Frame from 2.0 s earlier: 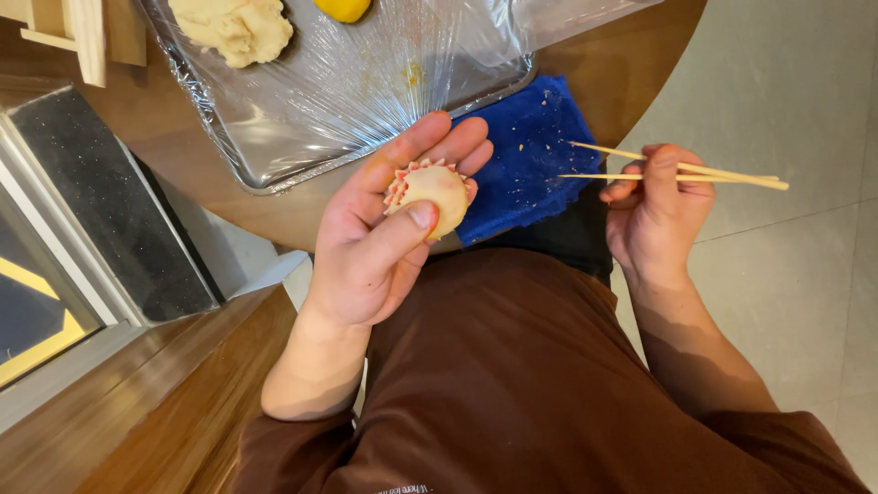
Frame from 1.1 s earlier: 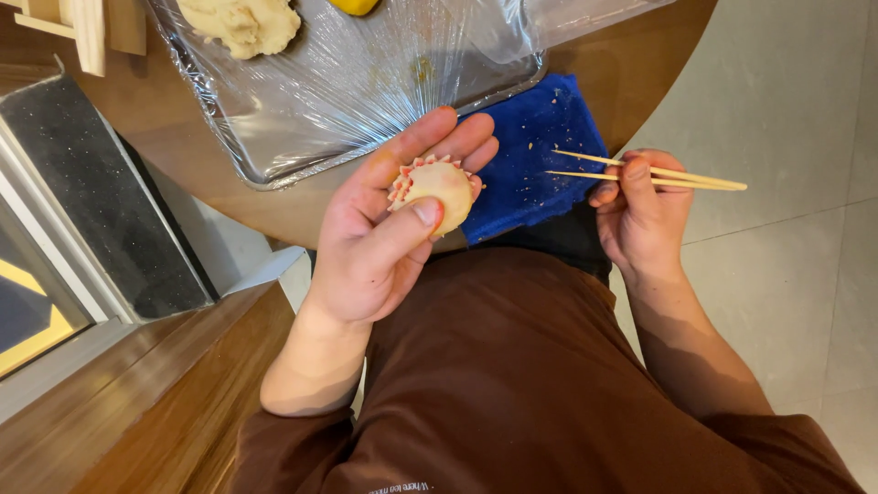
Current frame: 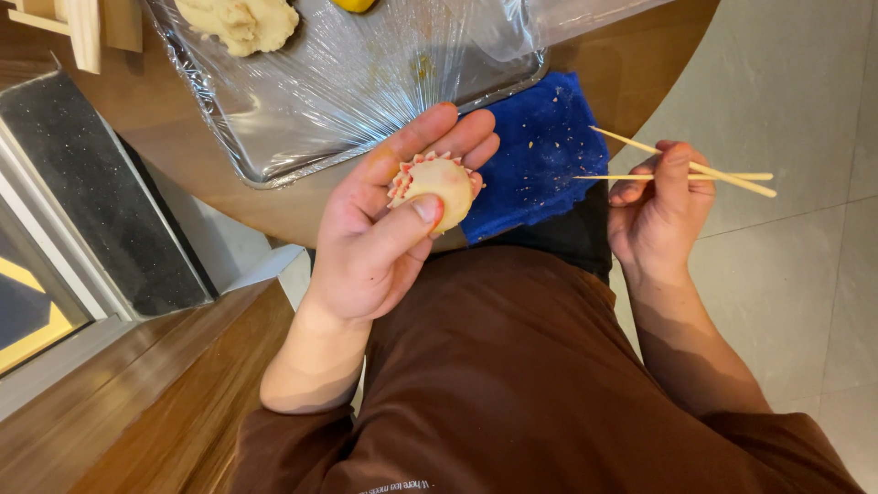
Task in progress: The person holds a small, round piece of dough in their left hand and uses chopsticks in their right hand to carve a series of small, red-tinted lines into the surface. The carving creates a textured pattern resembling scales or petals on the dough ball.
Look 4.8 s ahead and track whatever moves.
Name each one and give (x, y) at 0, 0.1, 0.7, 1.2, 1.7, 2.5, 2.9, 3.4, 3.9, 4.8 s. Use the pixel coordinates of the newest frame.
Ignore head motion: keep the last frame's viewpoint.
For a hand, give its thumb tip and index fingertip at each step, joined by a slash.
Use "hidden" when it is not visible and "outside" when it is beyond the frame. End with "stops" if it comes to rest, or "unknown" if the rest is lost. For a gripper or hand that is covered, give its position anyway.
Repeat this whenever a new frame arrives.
pair of wooden chopsticks: (680, 169) (680, 170) (651, 175) (660, 177) (659, 174) (694, 162) (682, 163) (677, 162) (656, 162) (651, 174)
right hand: (681, 148)/(659, 150) (679, 152)/(659, 150) (636, 167)/(637, 158) (646, 175)/(654, 165) (645, 167)/(644, 157) (688, 138)/(677, 142) (669, 139)/(661, 143) (661, 135)/(649, 153) (637, 137)/(633, 151) (631, 153)/(632, 158)

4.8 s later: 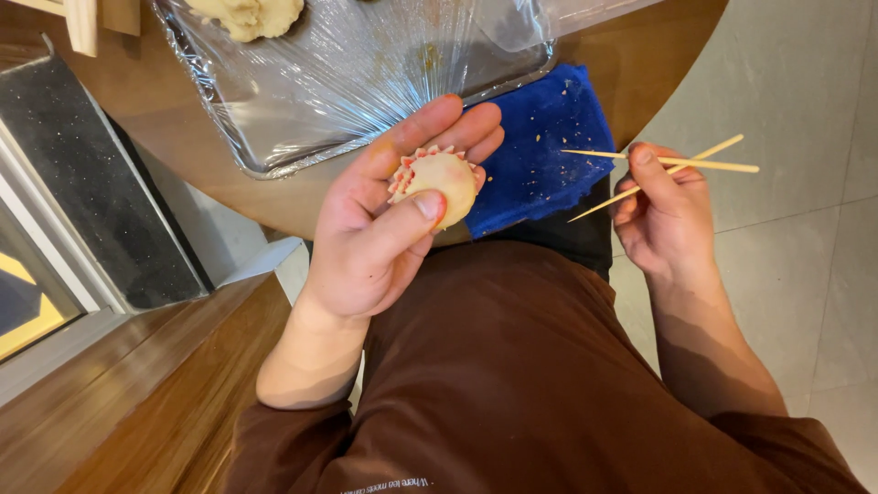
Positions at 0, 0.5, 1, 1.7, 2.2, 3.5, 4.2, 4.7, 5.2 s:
carved dough ball with red-tinted petals: (438, 185) (432, 184) (431, 186) (431, 188) (380, 185) (383, 207) (381, 210) (378, 213) (376, 217)
pair of wooden chopsticks: (658, 169) (677, 171) (652, 171) (747, 144) (624, 185) (568, 269) (560, 275) (559, 268) (567, 267)
left hand: (440, 199)/(449, 108) (435, 199)/(447, 108) (434, 200)/(443, 109) (439, 211)/(444, 112) (431, 200)/(357, 95) (442, 205)/(325, 126) (442, 204)/(323, 126) (442, 209)/(322, 130) (437, 211)/(316, 142)
right hand: (638, 147)/(639, 153) (670, 147)/(657, 166) (644, 145)/(636, 163) (799, 125)/(772, 128) (670, 202)/(655, 160) (595, 304)/(599, 252) (596, 308)/(611, 253) (580, 302)/(593, 252) (593, 291)/(610, 250)

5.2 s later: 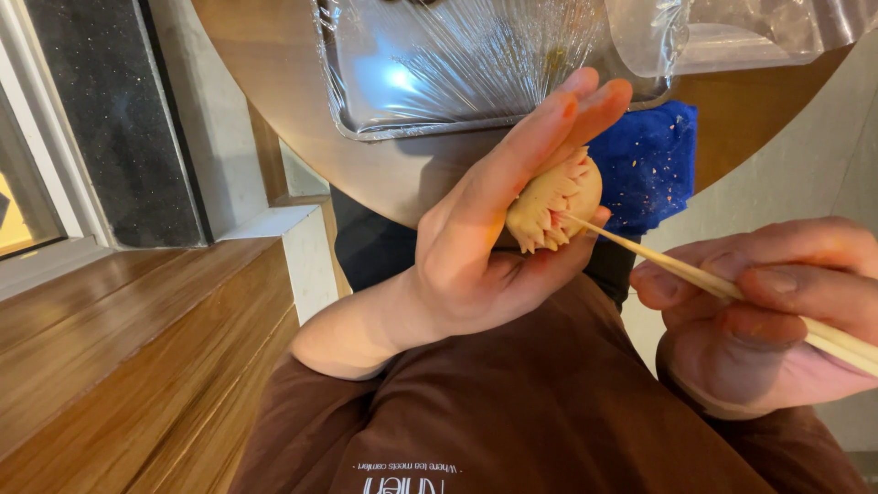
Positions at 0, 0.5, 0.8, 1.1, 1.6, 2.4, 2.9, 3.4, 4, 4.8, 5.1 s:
carved dough ball with red-tinted petals: (556, 200) (529, 186) (514, 171) (493, 151) (461, 128) (467, 124) (480, 138) (487, 150) (462, 140) (474, 137) (481, 149)
pair of wooden chopsticks: (727, 290) (723, 252) (727, 267) (733, 185) (700, 71) (720, 65) (698, 200) (686, 229) (742, 97) (703, 196) (679, 236)
left hand: (598, 209)/(557, 110) (579, 199)/(524, 80) (561, 183)/(496, 72) (540, 164)/(466, 57) (506, 136)/(420, 38) (512, 129)/(421, 35) (532, 145)/(431, 69) (543, 154)/(435, 89) (510, 140)/(393, 77) (525, 140)/(414, 76) (533, 158)/(429, 93)
right hand: (792, 316)/(758, 282) (871, 319)/(829, 253) (632, 244)/(656, 212) (657, 161)/(667, 145) (598, 73)/(599, 82) (605, 60)/(604, 77) (671, 177)/(657, 169) (647, 198)/(639, 189) (656, 49)/(649, 72) (679, 162)/(653, 154) (624, 206)/(617, 202)

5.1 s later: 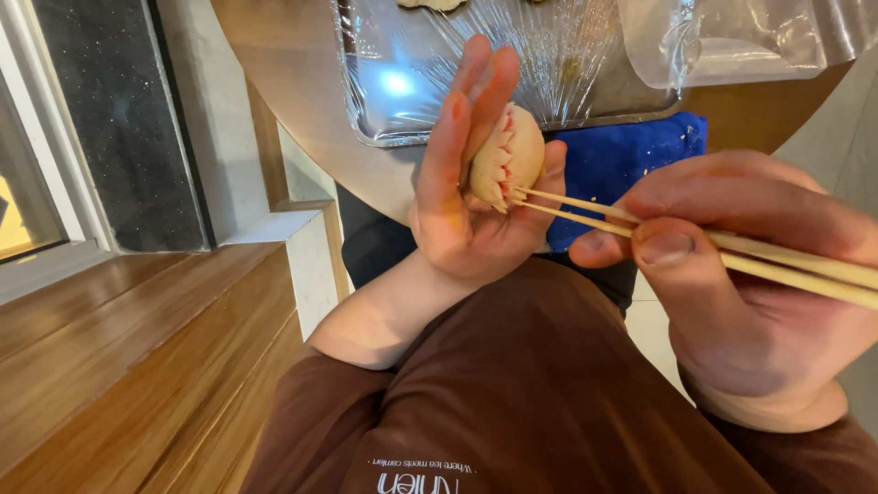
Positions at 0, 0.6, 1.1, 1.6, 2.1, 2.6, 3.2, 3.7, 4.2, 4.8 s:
carved dough ball with red-tinted petals: (508, 156) (508, 163) (507, 164) (510, 172) (509, 178) (513, 182) (510, 180) (516, 187) stops
pair of wooden chopsticks: (702, 243) (698, 251) (695, 257) (694, 272) (692, 277) (694, 285) (695, 284) (696, 280) (691, 297) (691, 277)
left hand: (556, 165)/(462, 102) (555, 170)/(462, 114) (554, 171)/(461, 112) (557, 181)/(461, 128) (556, 190)/(461, 140) (561, 194)/(464, 146) (555, 195)/(455, 141) (563, 199)/(464, 152) (566, 197)/(456, 138) (565, 204)/(454, 139)
right hand: (648, 213)/(639, 210) (638, 216)/(627, 208) (629, 219)/(613, 214) (639, 231)/(634, 231) (637, 224)/(617, 228) (636, 236)/(612, 252) (646, 254)/(639, 232) (659, 243)/(655, 262) (645, 271)/(636, 239) (665, 250)/(628, 230)

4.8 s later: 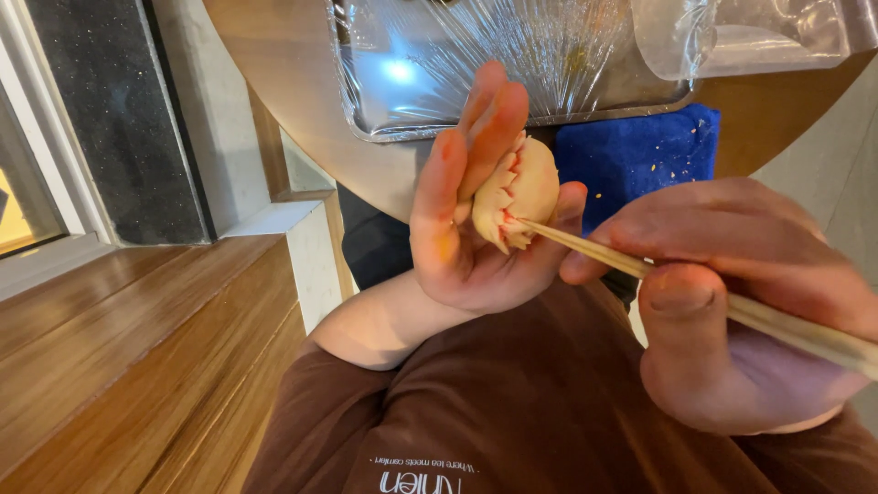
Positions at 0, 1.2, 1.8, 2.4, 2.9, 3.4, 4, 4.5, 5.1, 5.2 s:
carved dough ball with red-tinted petals: (516, 192) (517, 191) (522, 190) (533, 154) (579, 183) (587, 195) (589, 200) (590, 206) (552, 160) (556, 161)
pair of wooden chopsticks: (702, 292) (696, 294) (699, 292) (733, 245) (752, 192) (756, 189) (757, 200) (757, 204) (816, 205) (800, 213)
left hand: (568, 207)/(450, 142) (571, 205)/(450, 136) (577, 206)/(456, 135) (585, 181)/(512, 45) (618, 227)/(621, 81) (625, 238)/(635, 93) (623, 245)/(639, 95) (623, 255)/(638, 101) (578, 190)/(574, 84) (580, 187)/(576, 82)
right hand: (675, 264)/(635, 238) (688, 289)/(664, 212) (719, 291)/(681, 226) (871, 251)/(729, 264) (801, 181)/(765, 154) (785, 174)/(753, 146) (787, 189)/(750, 164) (800, 199)/(756, 173) (774, 175)/(763, 176) (755, 182)/(741, 183)

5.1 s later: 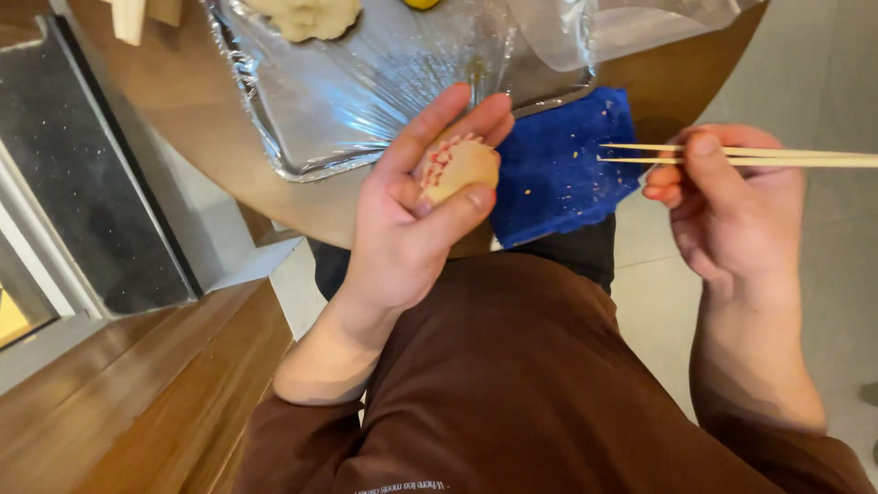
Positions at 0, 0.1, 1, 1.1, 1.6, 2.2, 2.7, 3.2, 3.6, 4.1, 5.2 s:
carved dough ball with red-tinted petals: (458, 169) (461, 168) (467, 173) (462, 181) (466, 212) (463, 239) (460, 242) (456, 245) (455, 247) (457, 248) (461, 252)
pair of wooden chopsticks: (741, 156) (732, 165) (742, 230) (741, 228) (660, 284) (643, 311) (640, 316) (636, 310) stops
left hand: (488, 192)/(463, 93) (489, 189)/(463, 91) (500, 204)/(467, 95) (513, 212)/(458, 98) (514, 232)/(425, 128) (517, 241)/(419, 173) (524, 234)/(413, 180) (522, 241)/(406, 185) (519, 240)/(406, 189) (518, 243)/(404, 190) (523, 251)/(409, 193)
right hand: (695, 134)/(687, 137) (683, 143)/(672, 147) (701, 202)/(691, 206) (737, 216)/(730, 209) (667, 298)/(670, 255) (654, 339)/(662, 290) (651, 343)/(660, 297) (633, 330)/(647, 285) (658, 344)/(663, 291) (641, 334)/(651, 290) (641, 330)/(654, 289)

